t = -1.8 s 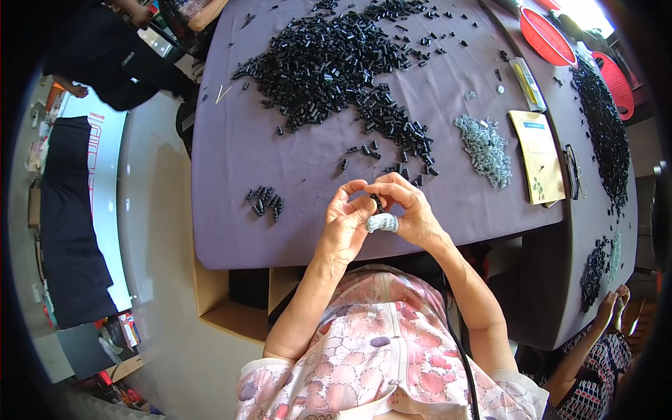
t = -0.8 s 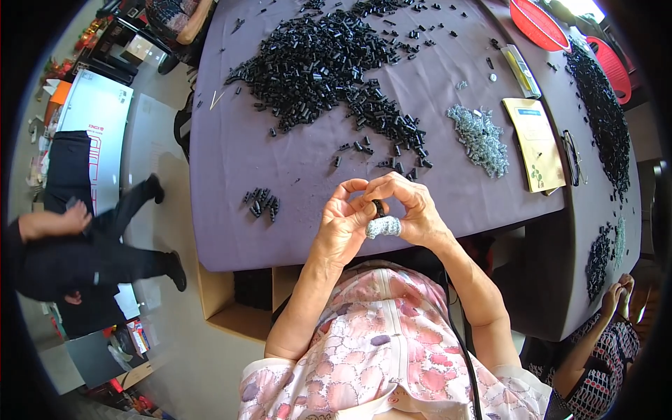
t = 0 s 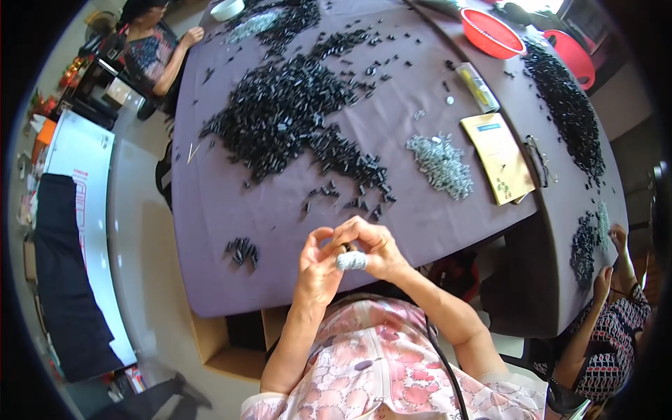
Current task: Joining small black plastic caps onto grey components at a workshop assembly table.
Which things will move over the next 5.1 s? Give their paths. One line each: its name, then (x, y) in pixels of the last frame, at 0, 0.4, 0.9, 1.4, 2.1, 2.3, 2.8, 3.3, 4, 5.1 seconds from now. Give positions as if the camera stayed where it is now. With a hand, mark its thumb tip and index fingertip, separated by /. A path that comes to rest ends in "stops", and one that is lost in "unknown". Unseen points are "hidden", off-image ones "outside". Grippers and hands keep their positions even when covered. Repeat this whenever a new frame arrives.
small black plastic cap piece: (348, 248) hidden hidden hidden (261, 256) stops
small black plastic cap piece: (307, 207) (307, 207) (307, 207) (307, 207) (319, 212) (322, 214) (343, 228) stops
left hand: (339, 252)/(329, 228) (309, 248)/(299, 240) (274, 253)/(268, 250) (267, 252)/(261, 247) (317, 208)/(313, 199) (325, 217)/(322, 211) (336, 227)/(335, 219) (336, 235)/(339, 230) (331, 227)/(333, 221) (334, 228)/(334, 219)
right hand: (339, 265)/(340, 244) (413, 185)/(405, 176) (427, 170)/(417, 159) (418, 169)/(416, 162) (394, 222)/(389, 211) (370, 232)/(364, 220) (355, 239)/(354, 225) (351, 242)/(355, 227) (379, 183)/(364, 174) (352, 237)/(353, 231)

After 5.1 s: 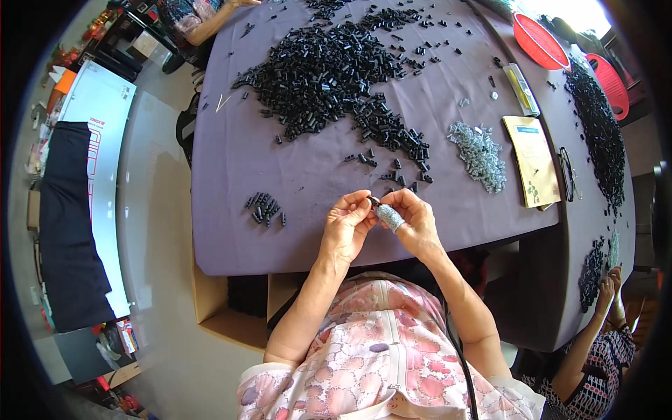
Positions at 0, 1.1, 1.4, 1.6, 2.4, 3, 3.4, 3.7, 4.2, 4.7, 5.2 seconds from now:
small black plastic cap piece: (373, 199) (371, 202) (376, 209) (380, 215) (381, 214) (384, 219) (387, 220) (386, 219) (374, 220) hidden hidden
left hand: (364, 201)/(365, 191) (362, 204)/(364, 192) (366, 208)/(364, 201) (369, 213)/(366, 209) (373, 211)/(367, 201) (377, 214)/(369, 205) (378, 212)/(371, 208) (377, 216)/(371, 210) (369, 217)/(360, 215) (307, 211)/(304, 207) (286, 206)/(285, 201)
right hand: (382, 212)/(384, 206) (378, 210)/(379, 204) (378, 220)/(367, 196) (383, 226)/(371, 202) (381, 230)/(374, 199) (382, 236)/(375, 207) (383, 240)/(380, 210) (385, 230)/(381, 206) (375, 228)/(371, 211) (462, 157)/(453, 144) (448, 140)/(442, 136)

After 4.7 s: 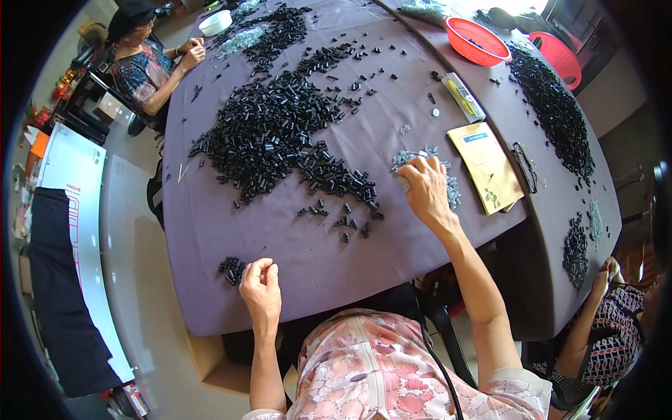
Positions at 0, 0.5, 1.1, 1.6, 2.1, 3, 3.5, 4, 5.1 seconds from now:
left hand: (275, 266)/(271, 262) (256, 264)/(253, 260) (256, 264)/(254, 258) (255, 265)/(255, 257) (258, 265)/(257, 256) (395, 223)/(393, 224) (414, 207)/(409, 210) (380, 238)/(381, 241) (338, 249)/(333, 234)
right hand: (412, 184)/(401, 173) (396, 170)/(390, 168) (403, 180)/(387, 169) (408, 177)/(397, 170) (390, 166)/(387, 161) (402, 233)/(402, 218) (422, 233)/(420, 218) (391, 247)/(388, 236) (355, 261)/(350, 251)

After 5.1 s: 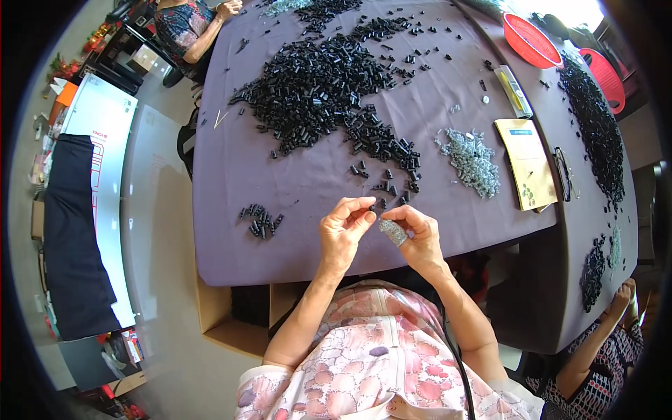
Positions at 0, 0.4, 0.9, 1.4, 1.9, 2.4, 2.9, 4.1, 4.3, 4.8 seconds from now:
small black plastic cap piece: (373, 207) (378, 220) (369, 213) (361, 208) (353, 202) (350, 200) (349, 201) (357, 206) stops
left hand: (373, 214)/(370, 197) (376, 224)/(376, 214) (383, 239)/(385, 233) (369, 231)/(369, 224) (350, 207)/(351, 199) (344, 202)/(346, 192) (343, 203)/(345, 192) (351, 204)/(354, 196) (351, 205)/(354, 195) (353, 208)/(355, 200)
right hand: (387, 229)/(385, 217) (400, 227)/(389, 215) (393, 241)/(392, 233) (374, 235)/(376, 230) (375, 166)/(371, 160) (371, 167)/(372, 165) (374, 167)/(367, 164) (366, 215)/(364, 205) (367, 217)/(366, 206) (368, 219)/(367, 210)

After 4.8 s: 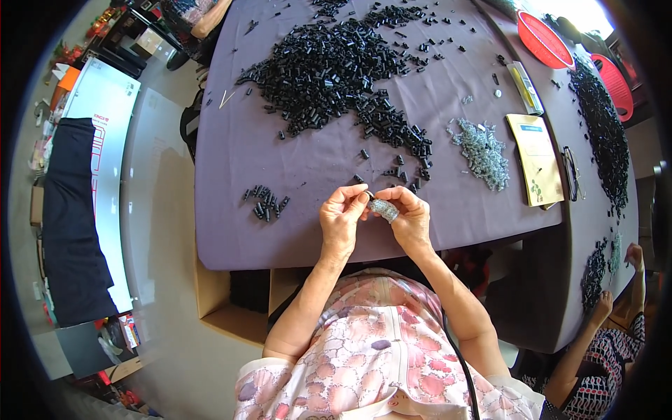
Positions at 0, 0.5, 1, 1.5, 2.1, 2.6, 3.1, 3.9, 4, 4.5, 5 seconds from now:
small black plastic cap piece: (370, 194) (369, 193) (371, 198) (375, 204) (380, 208) (384, 209) (380, 218) hidden hidden hidden hidden
left hand: (362, 194)/(363, 186) (365, 195)/(365, 182) (366, 199)/(365, 184) (369, 206)/(365, 200) (373, 205)/(369, 199) (377, 207)/(370, 199) (373, 217)/(366, 208) (320, 209)/(315, 201) (296, 207)/(293, 201) (281, 203)/(279, 196) (321, 202)/(321, 197)
right hand: (376, 206)/(376, 197) (377, 203)/(380, 198) (377, 207)/(383, 191) (381, 215)/(376, 194) (374, 224)/(378, 201) (378, 220)/(382, 201) (374, 231)/(378, 211) (401, 219)/(402, 204) (423, 200)/(424, 191) (482, 191)/(479, 176) (471, 186)/(468, 175)

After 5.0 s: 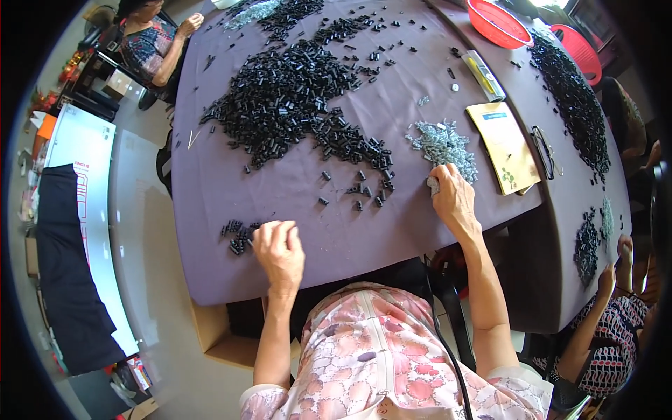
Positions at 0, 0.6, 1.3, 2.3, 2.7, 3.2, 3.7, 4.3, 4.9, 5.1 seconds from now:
small black plastic cap piece: hidden hidden (362, 207) (343, 216) (331, 214) (331, 212) (338, 218) stops
left hand: (293, 228)/(291, 224) (349, 195)/(349, 184) (359, 214)/(359, 203) (342, 221)/(342, 212) (331, 219)/(329, 211) (329, 218)/(328, 207) (334, 221)/(334, 211) (331, 221)/(331, 210) stops
right hand: (440, 187)/(435, 176) (431, 199)/(431, 186) (384, 215)/(377, 203) (354, 215)/(355, 209) (343, 157)/(330, 154) (353, 180)/(342, 171) (358, 228)/(349, 216) stops

